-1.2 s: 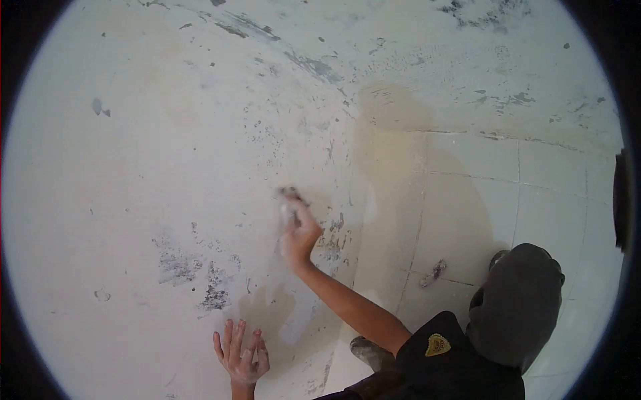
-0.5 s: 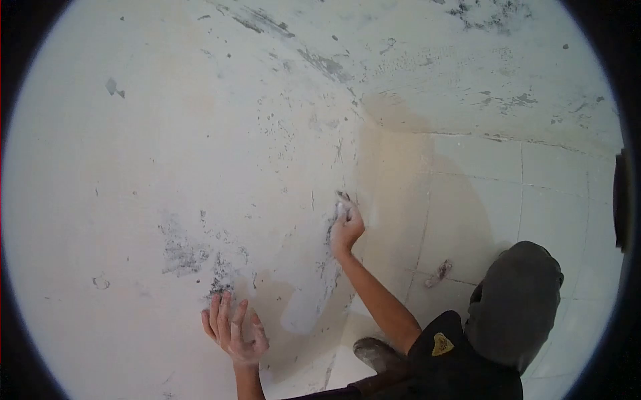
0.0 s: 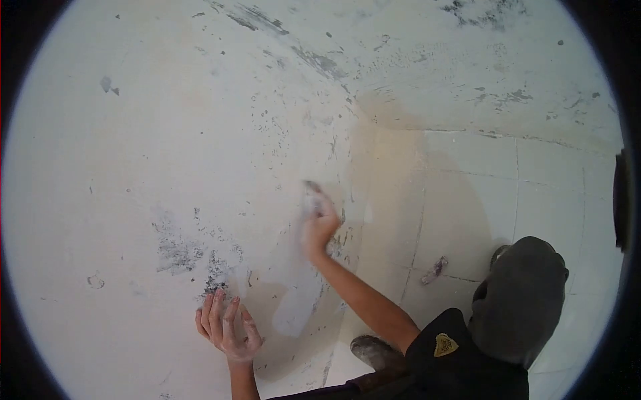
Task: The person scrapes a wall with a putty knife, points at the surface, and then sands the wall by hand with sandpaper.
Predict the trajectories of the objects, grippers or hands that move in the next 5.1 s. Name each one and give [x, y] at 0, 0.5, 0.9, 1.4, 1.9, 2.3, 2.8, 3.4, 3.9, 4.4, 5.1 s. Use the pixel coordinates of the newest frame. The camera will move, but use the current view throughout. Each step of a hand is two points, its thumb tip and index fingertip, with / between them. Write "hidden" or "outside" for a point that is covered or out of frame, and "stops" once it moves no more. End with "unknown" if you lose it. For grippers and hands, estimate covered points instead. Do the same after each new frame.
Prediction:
folded gray sandpaper: [311, 195] [275, 225] [263, 256] [281, 202] [286, 177] [266, 194] [255, 233] [247, 234] [249, 219] [245, 190] [240, 174]
left hand: [242, 315]/[235, 300] [242, 318]/[234, 302] [243, 317]/[238, 304] [244, 318]/[237, 310] [245, 320]/[242, 310] [246, 320]/[244, 310] [245, 318]/[243, 310] [243, 317]/[244, 307] [241, 321]/[243, 310] stops
right hand: [309, 208]/[307, 194] [294, 223]/[281, 212] [285, 250]/[268, 249] [299, 207]/[288, 201] [286, 208]/[274, 201] [266, 231]/[255, 227] [267, 232]/[258, 224] [265, 226]/[251, 226] [258, 244]/[247, 240] [256, 223]/[240, 223] [247, 219]/[231, 215]

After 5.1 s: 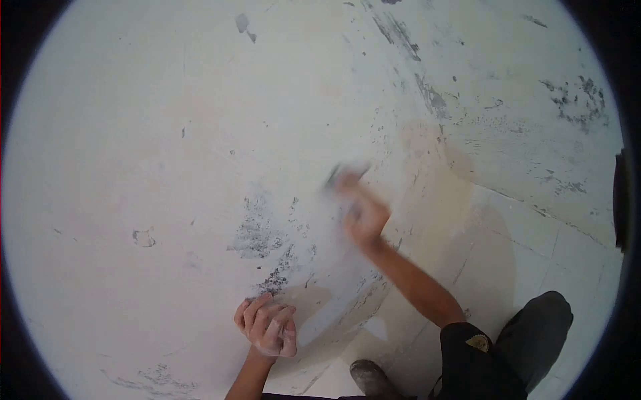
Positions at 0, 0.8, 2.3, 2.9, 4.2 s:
folded gray sandpaper: [344, 178] [300, 258] [329, 242] [310, 278] [371, 225]
right hand: [334, 224]/[322, 215] [331, 237]/[320, 232] [341, 247]/[330, 250] [330, 279]/[321, 273] [361, 250]/[356, 239]

